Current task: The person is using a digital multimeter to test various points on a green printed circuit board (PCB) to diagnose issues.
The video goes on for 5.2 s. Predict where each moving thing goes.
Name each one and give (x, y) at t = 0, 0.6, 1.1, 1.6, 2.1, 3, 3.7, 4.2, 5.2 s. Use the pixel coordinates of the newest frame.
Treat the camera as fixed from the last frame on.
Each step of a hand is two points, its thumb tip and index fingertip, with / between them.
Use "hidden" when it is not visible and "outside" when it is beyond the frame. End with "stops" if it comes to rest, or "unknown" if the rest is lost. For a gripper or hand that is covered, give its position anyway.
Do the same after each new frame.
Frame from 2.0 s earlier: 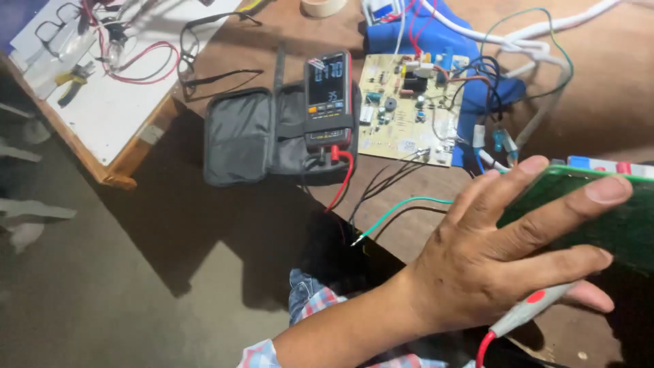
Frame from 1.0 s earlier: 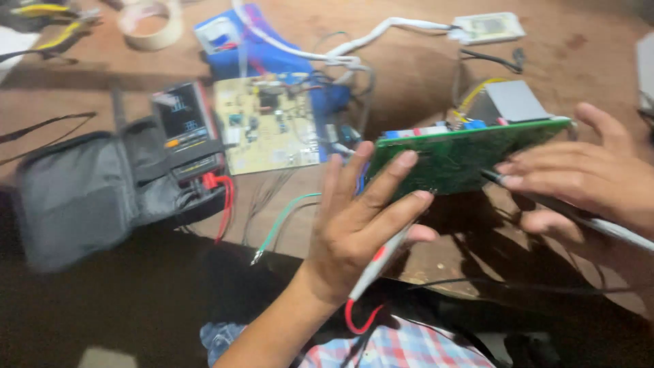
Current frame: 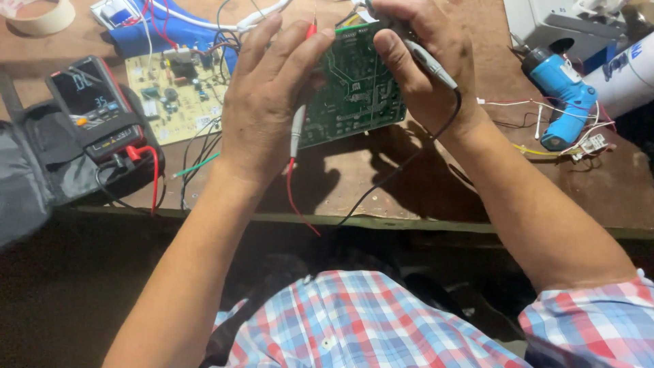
green printed circuit board: (342, 87) (329, 64) (330, 58) (328, 55) (329, 67) (333, 78) (331, 77) (330, 75) (325, 72)
red and grey multimeter probe: (299, 112) (278, 102) (272, 99) (271, 92) (277, 107) (282, 115) (282, 115) (280, 113) (261, 107)
black and grey multimeter probe: (424, 59) (417, 72) (404, 92) (404, 88) (408, 85) (412, 87) (411, 86) (411, 85) (418, 88)
left hand: (316, 69)/(326, 35) (293, 70)/(289, 31) (287, 70)/(284, 37) (281, 65)/(282, 37) (290, 83)/(281, 40) (290, 93)/(283, 54) (292, 93)/(282, 50) (291, 85)/(282, 50) (270, 74)/(255, 44)
right hand: (380, 36)/(378, 8) (380, 63)/(375, 43) (367, 91)/(370, 74) (375, 93)/(373, 73) (386, 89)/(387, 74) stops

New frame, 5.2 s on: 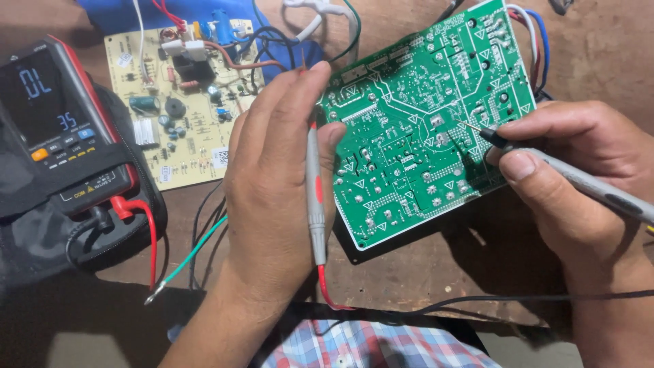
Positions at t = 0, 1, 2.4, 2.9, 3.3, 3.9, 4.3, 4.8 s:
green printed circuit board: (424, 125) (440, 148) (419, 122) stops
red and grey multimeter probe: (316, 182) (322, 191) (354, 260) (351, 260) (356, 260) (363, 259) (366, 258) (360, 259)
black and grey multimeter probe: (574, 178) (625, 205) (571, 210) (570, 208) (551, 203) stops
left hand: (336, 124)/(319, 73) (327, 126)/(355, 111) (387, 216)/(375, 197) (386, 213)/(379, 196) (393, 211)/(387, 194) (405, 205)/(391, 193) stops
right hand: (509, 159)/(513, 130) (523, 156)/(517, 122) (481, 179)/(496, 169) (482, 179)/(497, 170) stops

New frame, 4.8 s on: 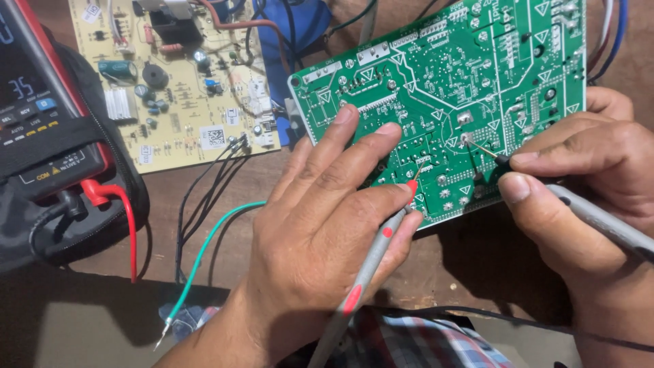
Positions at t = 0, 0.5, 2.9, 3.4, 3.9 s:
green printed circuit board: (446, 107) (445, 109) hidden (457, 118) (454, 113)
red and grey multimeter probe: (368, 266) (368, 267) outside (74, 354) (430, 277)
black and grey multimeter probe: (585, 210) (584, 211) hidden (576, 205) (620, 236)
left hand: (423, 202)/(403, 195) (419, 203)/(402, 197) outside (101, 309)/(150, 243) (481, 204)/(482, 194)

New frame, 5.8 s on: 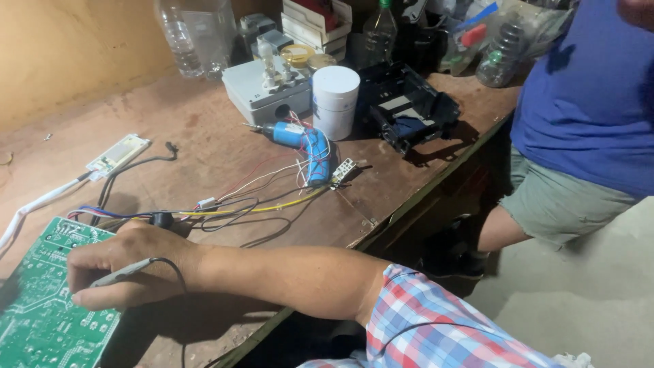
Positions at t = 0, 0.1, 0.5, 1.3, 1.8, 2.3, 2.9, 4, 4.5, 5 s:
green printed circuit board: (49, 302) (47, 303) (34, 315) (59, 315) (70, 313) (77, 312) (47, 320) (76, 308) stops
black and grey multimeter probe: (121, 274) (130, 265) (151, 250) (156, 249) (153, 252) (168, 247) (133, 309) (137, 315) stops
right hand: (82, 298)/(82, 292) (88, 288)/(91, 282) (97, 281)/(100, 278) (146, 269)/(147, 255) (142, 269)/(148, 254) (159, 266)/(156, 246) (123, 316)/(124, 295) (127, 323)/(121, 312) stops

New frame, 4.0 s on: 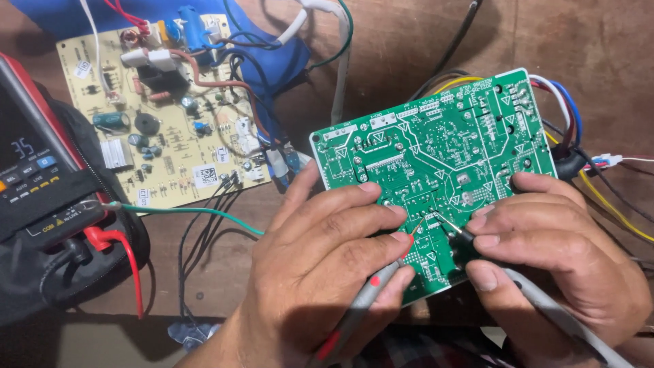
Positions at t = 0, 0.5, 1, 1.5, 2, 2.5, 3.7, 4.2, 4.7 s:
green printed circuit board: (439, 189) (439, 189) (440, 190) (440, 190) (439, 191) (440, 192) (392, 194) (355, 158) (455, 183)
black and grey multimeter probe: (547, 304) (545, 306) (543, 306) (543, 306) (546, 305) (546, 301) hidden hidden (539, 266)
left hand: (410, 266)/(404, 247) (410, 263)/(403, 245) (411, 262)/(405, 246) (409, 262)/(401, 246) (409, 265)/(404, 249) (413, 265)/(405, 251) (416, 264)/(405, 246) (416, 253)/(408, 231) (422, 257)/(413, 246)

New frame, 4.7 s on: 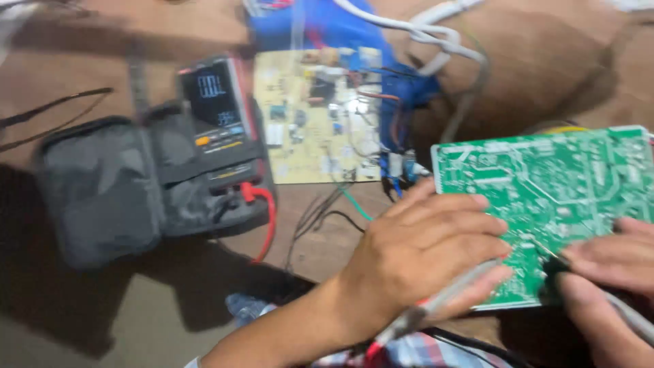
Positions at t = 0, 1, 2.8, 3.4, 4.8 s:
green printed circuit board: (547, 215) (541, 218) (547, 216) (543, 220) (486, 182)
red and grey multimeter probe: (450, 294) (439, 297) (437, 299) (458, 293) hidden
black and grey multimeter probe: (623, 312) (647, 339) (624, 310) outside hidden
left hand: (509, 266)/(504, 254) (506, 268)/(499, 254) (509, 264)/(504, 255) (511, 276)/(504, 260) (491, 242)/(482, 230)
right hand: (564, 282)/(573, 266) (557, 281)/(568, 274) (566, 282)/(577, 262) (571, 299)/(585, 285) unknown

